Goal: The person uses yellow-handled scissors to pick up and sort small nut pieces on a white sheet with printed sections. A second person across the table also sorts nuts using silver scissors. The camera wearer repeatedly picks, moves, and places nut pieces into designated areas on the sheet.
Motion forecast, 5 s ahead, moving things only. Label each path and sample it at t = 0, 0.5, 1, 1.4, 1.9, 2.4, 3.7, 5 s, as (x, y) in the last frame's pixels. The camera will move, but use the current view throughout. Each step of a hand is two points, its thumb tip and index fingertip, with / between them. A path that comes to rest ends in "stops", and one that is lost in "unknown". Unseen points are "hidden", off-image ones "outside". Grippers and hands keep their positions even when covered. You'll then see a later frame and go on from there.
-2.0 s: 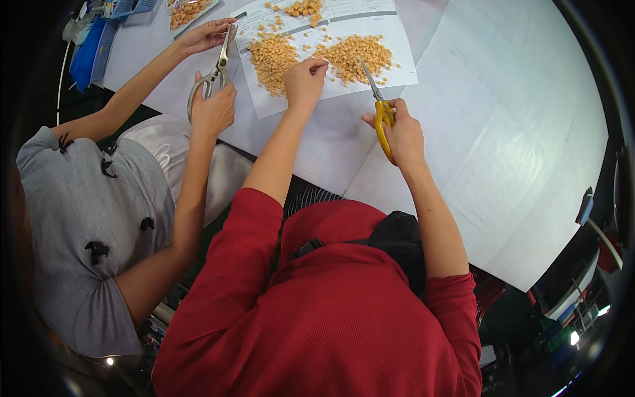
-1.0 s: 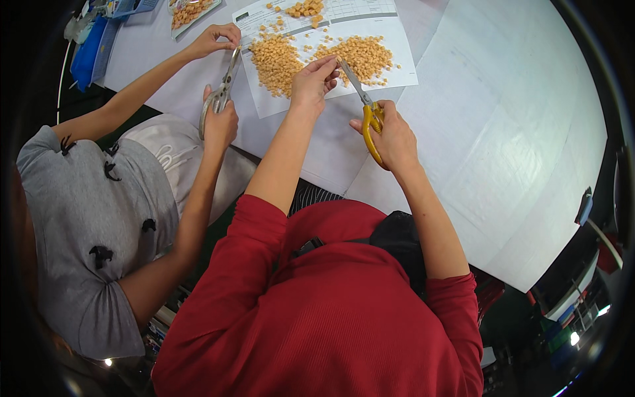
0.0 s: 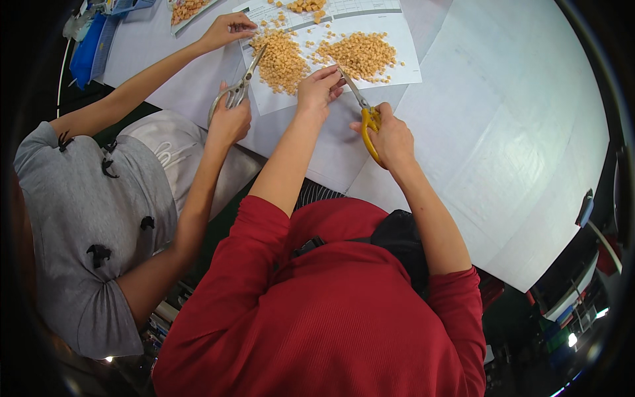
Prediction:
yellow-handled scissors: (366, 109) (366, 109) (372, 106) (385, 103) (378, 108) (376, 109) (369, 102) (365, 107)
left hand: (338, 72)/(339, 68) (334, 68)/(333, 58) (339, 63)/(337, 54) (347, 72)/(343, 70) (342, 65)/(341, 63) (344, 65)/(344, 63) (332, 55)/(330, 48) (330, 64)/(325, 59)
right hand: (350, 124)/(379, 117) (350, 126)/(378, 115) (355, 122)/(383, 113) (365, 113)/(393, 109) (359, 119)/(387, 114) (356, 121)/(383, 116) (352, 119)/(379, 107) (346, 125)/(376, 111)

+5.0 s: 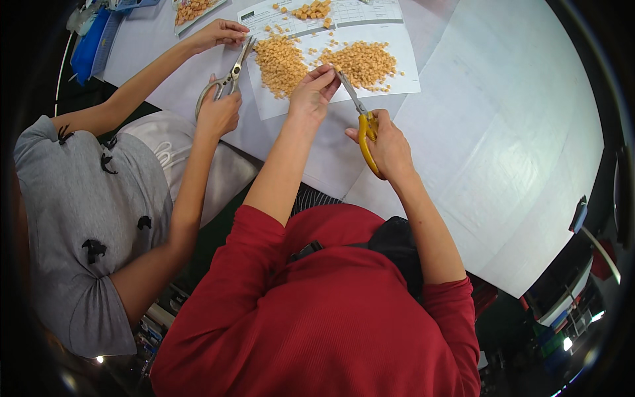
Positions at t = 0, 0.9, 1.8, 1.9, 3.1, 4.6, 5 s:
yellow-handled scissors: (363, 115) (364, 118) (363, 123) (363, 123) (387, 111) (383, 112) (369, 115)
left hand: (331, 72)/(325, 67) (333, 79)/(332, 78) (333, 84)/(334, 81) (334, 84)/(334, 81) (347, 79)/(341, 72) (339, 81)/(338, 77) (334, 67)/(336, 69)
right hand: (345, 132)/(374, 119) (348, 133)/(376, 127) (346, 139)/(374, 128) (346, 139)/(374, 128) (369, 120)/(395, 118) (375, 128)/(393, 118) (352, 128)/(378, 117)

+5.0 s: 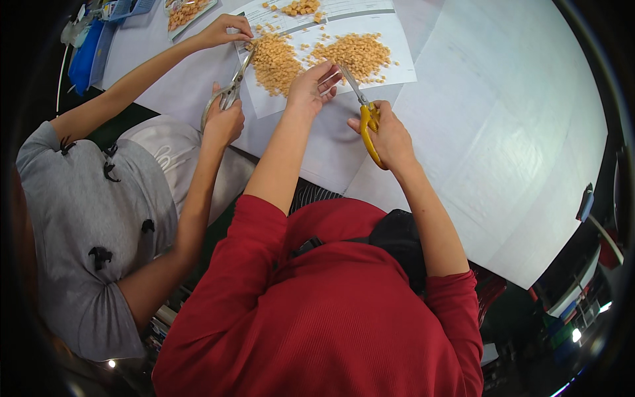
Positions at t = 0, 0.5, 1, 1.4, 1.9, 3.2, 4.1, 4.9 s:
left hand: (327, 61)/(330, 64) (328, 69)/(331, 72) (326, 68)/(327, 69) (328, 68)/(327, 63) (330, 70)/(329, 64) (321, 47)/(319, 46) (331, 41)/(329, 39) (322, 68)/(320, 60)
right hand: (348, 121)/(375, 109) (345, 128)/(372, 112) (346, 126)/(373, 115) (344, 126)/(372, 113) (361, 118)/(387, 109) (357, 118)/(382, 109) (355, 115)/(381, 103) (344, 128)/(371, 112)

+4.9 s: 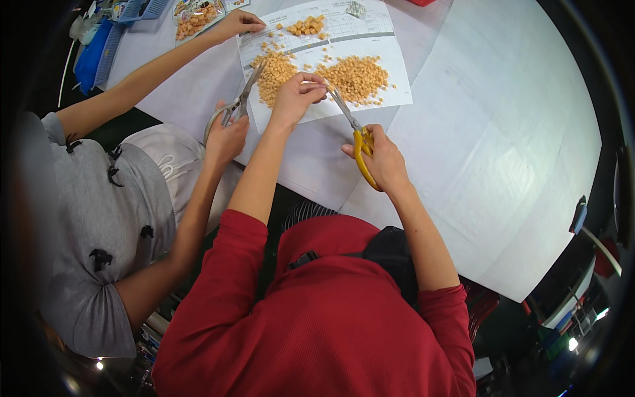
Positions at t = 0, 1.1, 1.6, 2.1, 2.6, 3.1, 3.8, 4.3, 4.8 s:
yellow-handled scissors: (358, 131) (359, 132) (360, 130) (358, 131) (359, 131) (358, 132) (376, 126) (363, 128) (363, 126)
left hand: (324, 89)/(322, 81) (330, 91)/(328, 87) (327, 89)/(328, 89) (326, 89)/(329, 92) (332, 94)/(330, 92) (328, 93)/(330, 87) (336, 89)/(333, 85) (332, 81)/(332, 76) (333, 85)/(333, 79)
right hand: (342, 148)/(368, 133) (342, 146)/(368, 137) (343, 145)/(369, 136) (341, 147)/(367, 134) (343, 148)/(370, 139) (342, 150)/(369, 136) (360, 138)/(385, 134) (347, 144)/(372, 133) (347, 143)/(373, 132)

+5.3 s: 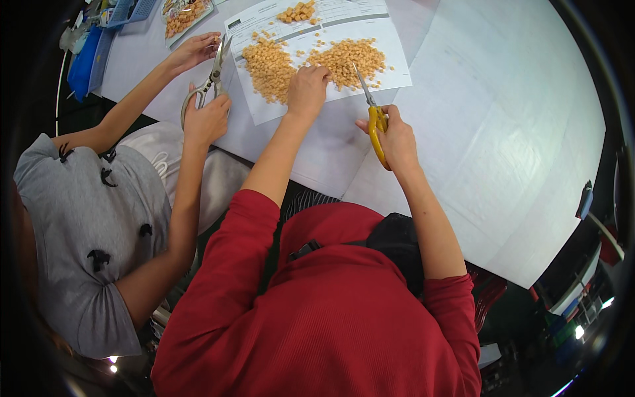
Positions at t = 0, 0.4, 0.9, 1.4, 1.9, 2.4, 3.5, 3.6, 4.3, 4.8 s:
yellow-handled scissors: (373, 108) (360, 111) (360, 110) (359, 112) (357, 112) (358, 111) (369, 109) (366, 110) (372, 109) (373, 105)
left hand: (326, 78)/(326, 73) (323, 63)/(324, 65) (325, 68)/(331, 69) (326, 70)/(330, 70) (321, 67)/(323, 60) (324, 68)/(324, 60) (329, 63)/(329, 60) (331, 66)/(333, 64) (311, 38)/(309, 35) (322, 22)/(324, 21)
right hand: (356, 122)/(382, 114) (343, 127)/(372, 111) (343, 128)/(371, 111) (343, 130)/(371, 116) (340, 131)/(369, 114) (341, 129)/(368, 114) (351, 123)/(378, 113) (348, 125)/(376, 113) (362, 124)/(381, 115) (357, 120)/(382, 110)

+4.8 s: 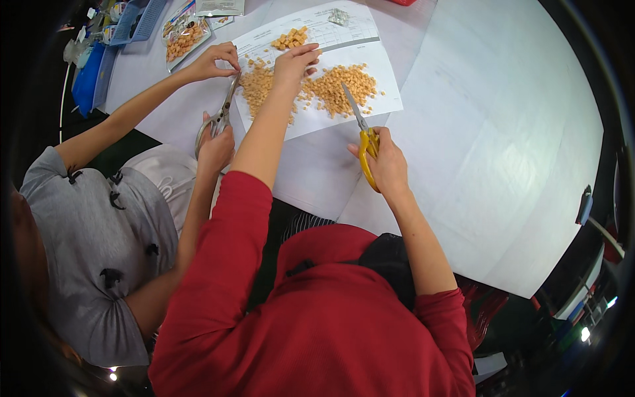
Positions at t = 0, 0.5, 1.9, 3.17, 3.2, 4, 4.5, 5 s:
yellow-handled scissors: (365, 132) (351, 134) (349, 140) (350, 144) (350, 143) (354, 138) (366, 134) (366, 134)
left hand: (315, 50)/(317, 48) (313, 91)/(316, 86) (317, 100)/(318, 98) (320, 105)/(322, 102) (320, 105)/(322, 102) (316, 102)/(316, 91) (326, 103)/(324, 99) (325, 100)/(322, 97)
right hand: (350, 147)/(374, 136) (334, 153)/(362, 137) (332, 158)/(360, 145) (334, 161)/(362, 148) (334, 161)/(362, 148) (340, 155)/(366, 140) (355, 148)/(376, 141) (352, 148)/(377, 140)

